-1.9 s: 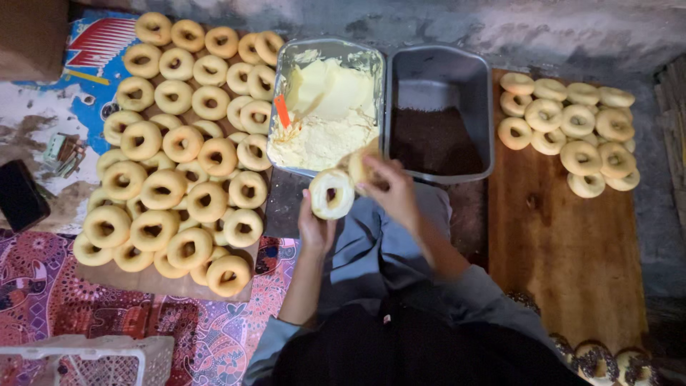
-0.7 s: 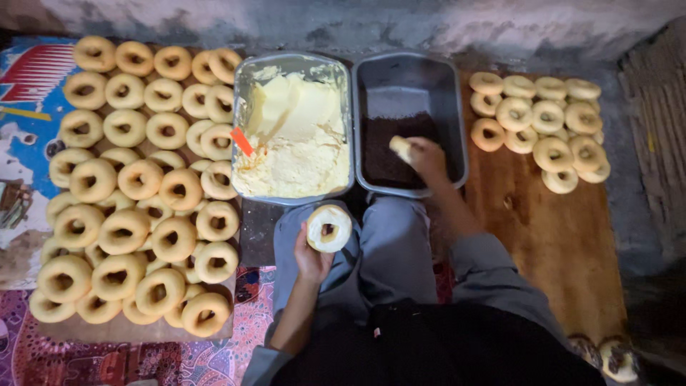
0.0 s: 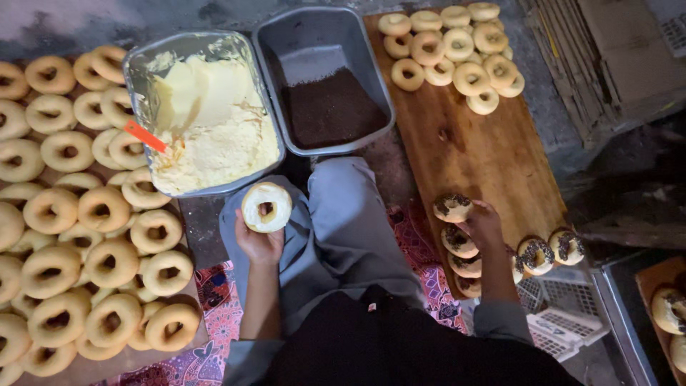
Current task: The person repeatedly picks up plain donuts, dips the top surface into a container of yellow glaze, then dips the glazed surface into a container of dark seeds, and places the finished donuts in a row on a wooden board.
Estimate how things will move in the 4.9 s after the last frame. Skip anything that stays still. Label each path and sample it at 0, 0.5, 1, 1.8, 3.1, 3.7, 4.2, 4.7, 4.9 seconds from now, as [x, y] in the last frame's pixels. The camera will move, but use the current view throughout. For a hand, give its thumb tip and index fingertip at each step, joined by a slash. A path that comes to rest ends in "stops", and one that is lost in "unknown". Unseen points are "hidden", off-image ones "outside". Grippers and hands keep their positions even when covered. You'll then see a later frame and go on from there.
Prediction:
ring donut: [266, 207] [341, 219] [322, 123] [445, 192] [442, 200] stops
ring donut: [428, 47] [428, 47] [428, 47] [428, 47] [428, 47] [422, 47] [371, 142] [215, 201] [188, 146]
ring donut: [407, 74] [407, 74] [407, 74] [407, 74] [407, 74] [401, 77] [377, 185] [221, 223] [192, 219]
left hand: [234, 210]/[257, 195] [321, 194]/[330, 194] [239, 195]/[256, 182] [240, 192]/[259, 179] [241, 188]/[261, 175] [247, 180]/[264, 165] [309, 175]/[324, 155] [190, 218]/[196, 202] [154, 229]/[172, 208]
right hand: [470, 210]/[472, 200] [369, 196]/[347, 190] [316, 121]/[316, 109] [462, 192]/[464, 181] [436, 198]/[462, 159] [399, 76]/[422, 48] [385, 190]/[379, 147] [237, 212]/[220, 194] [208, 171]/[190, 161]

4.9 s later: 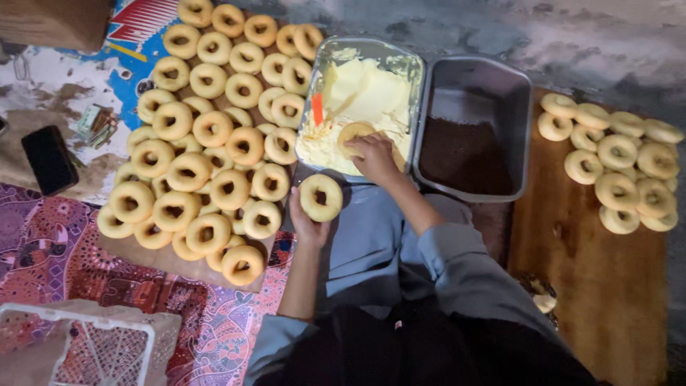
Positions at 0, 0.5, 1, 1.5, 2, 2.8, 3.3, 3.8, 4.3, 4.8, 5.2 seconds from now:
ring donut: [357, 140] [349, 157] [332, 187] [427, 153] [469, 170] [548, 271] stops
ring donut: [320, 197] [323, 193] [345, 193] [368, 194] [379, 202] [412, 210] [470, 157] [488, 180] [547, 243] stops
left hand: [292, 191]/[312, 181] [294, 190]/[315, 177] [301, 188]/[327, 175] [343, 182]/[365, 176] [357, 189]/[379, 182] [393, 196]/[418, 197] [393, 188]/[404, 189] [381, 192]/[396, 191] [380, 188]/[397, 186] stops
right hand: [354, 165]/[346, 151] [343, 176]/[337, 156] [344, 204]/[335, 185] [431, 172]/[432, 149] [480, 171]/[476, 160] [561, 280]/[568, 268] [480, 155]/[481, 148] [513, 174]/[503, 167] [566, 251]/[568, 244] [529, 270]/[583, 257] [527, 262]/[584, 248]

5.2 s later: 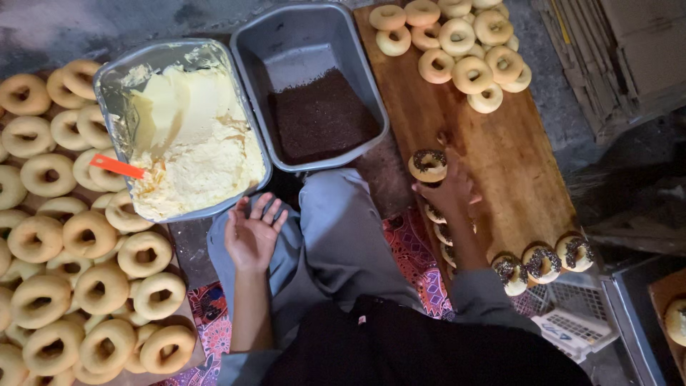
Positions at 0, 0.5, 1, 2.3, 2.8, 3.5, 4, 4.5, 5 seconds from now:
ring donut: [472, 75] [472, 75] [462, 85] [172, 173] [166, 200] [203, 193] [297, 136] [394, 132] [412, 134]
ring donut: [485, 98] [485, 98] hidden [204, 229] [203, 232] [218, 223] [256, 212] [246, 213] [284, 195]
left hand: [229, 214]/[245, 201] [229, 212]/[246, 196] [232, 208]/[247, 189] [156, 259]/[166, 239] [151, 256]/[167, 237] [161, 234]/[189, 214] [211, 215]/[235, 202] [209, 222]/[233, 200] [253, 196]/[277, 188]
right hand: [414, 191]/[450, 152] [438, 143]/[464, 113] [453, 101]/[460, 77] [184, 207]/[168, 193] [176, 225]/[156, 213] [212, 224]/[192, 204] [298, 139]/[293, 125] [419, 127]/[406, 117] [425, 140]/[428, 133]

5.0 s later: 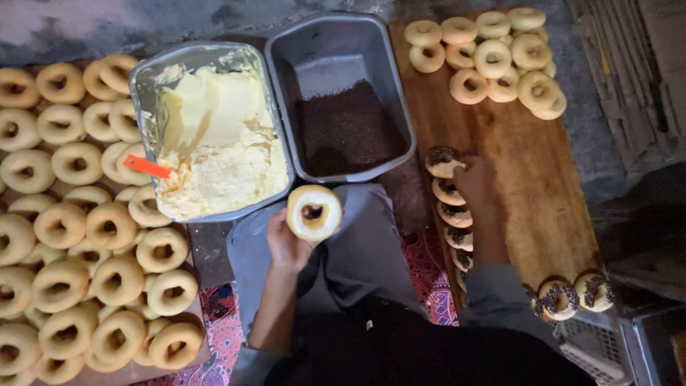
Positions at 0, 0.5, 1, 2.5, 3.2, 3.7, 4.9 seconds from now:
ring donut: [313, 212] [349, 141] [382, 155] [433, 154] stops
ring donut: [422, 32] [422, 32] [422, 32] [422, 32] [415, 46] [345, 171] [203, 194]
ring donut: [427, 56] [427, 56] [427, 56] [427, 56] [411, 67] [328, 179] [211, 253]
left hand: [283, 212]/[307, 206] [257, 213]/[272, 206] [252, 225]/[263, 220] [244, 222]/[255, 211] [245, 220]/[254, 204] [276, 214]/[301, 188] [179, 260]/[190, 239]
right hand: [457, 169]/[460, 162] [347, 149]/[344, 135] [403, 135]/[393, 135] [448, 123]/[467, 102] [397, 78]/[420, 45] [344, 200]/[351, 157] [210, 227]/[193, 217]

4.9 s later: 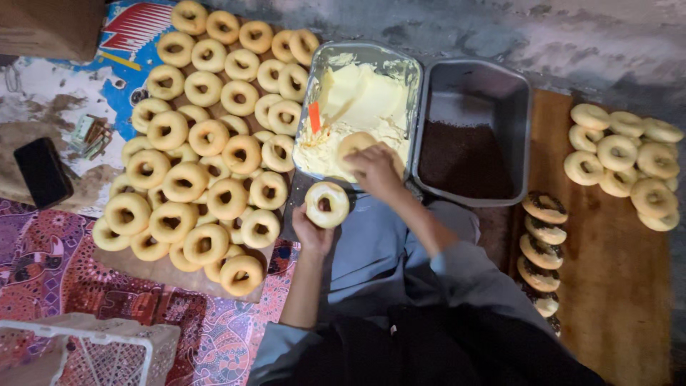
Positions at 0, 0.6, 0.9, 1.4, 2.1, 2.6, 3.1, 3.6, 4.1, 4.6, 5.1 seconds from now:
ring donut: [357, 152] [347, 179] [360, 175] [384, 186] [446, 167] [552, 192] [550, 185] [545, 191] stops
ring donut: [326, 205] [331, 203] [340, 202] [351, 197] [379, 204] [382, 205] [396, 204] [471, 162] [473, 178] [572, 171] [547, 168]
left hand: [302, 198]/[318, 185] [305, 198]/[329, 186] [323, 204]/[339, 192] [326, 188]/[349, 179] [356, 195]/[378, 188] [361, 192]/[384, 185] [377, 193]/[399, 188] [397, 187]/[406, 190] [389, 194]/[399, 193] [388, 190]/[402, 186] [388, 186]/[403, 182]
right hand: [347, 182]/[341, 166] [345, 195]/[342, 178] [353, 199]/[349, 181] [382, 211]/[376, 195] [448, 174]/[449, 161] [585, 199]/[576, 187] [569, 189]/[574, 186] [479, 158]/[477, 149] [478, 173]/[475, 166] [579, 181]/[591, 164] [554, 175]/[581, 162]

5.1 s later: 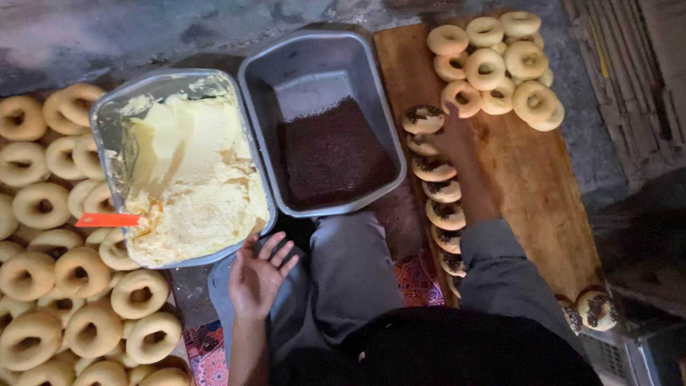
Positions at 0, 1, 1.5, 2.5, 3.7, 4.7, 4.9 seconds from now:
ring donut: [485, 69] [486, 72] [501, 98] [215, 309] [189, 223] [307, 150] [322, 143]
ring donut: [461, 99] [457, 102] [469, 116] [230, 301] [190, 280] [308, 250] [301, 248]
left hand: [237, 254]/[255, 237] [247, 241]/[265, 225] [288, 244]/[304, 229] [210, 304]/[226, 280] [149, 295]/[174, 269] [278, 245]/[300, 237] [269, 243]/[290, 243]
right hand: [425, 133]/[445, 109] [443, 104]/[484, 80] [470, 129]/[492, 111] [240, 335]/[218, 317] [195, 248]/[173, 237] [314, 162]/[304, 146] [330, 146]/[325, 133]

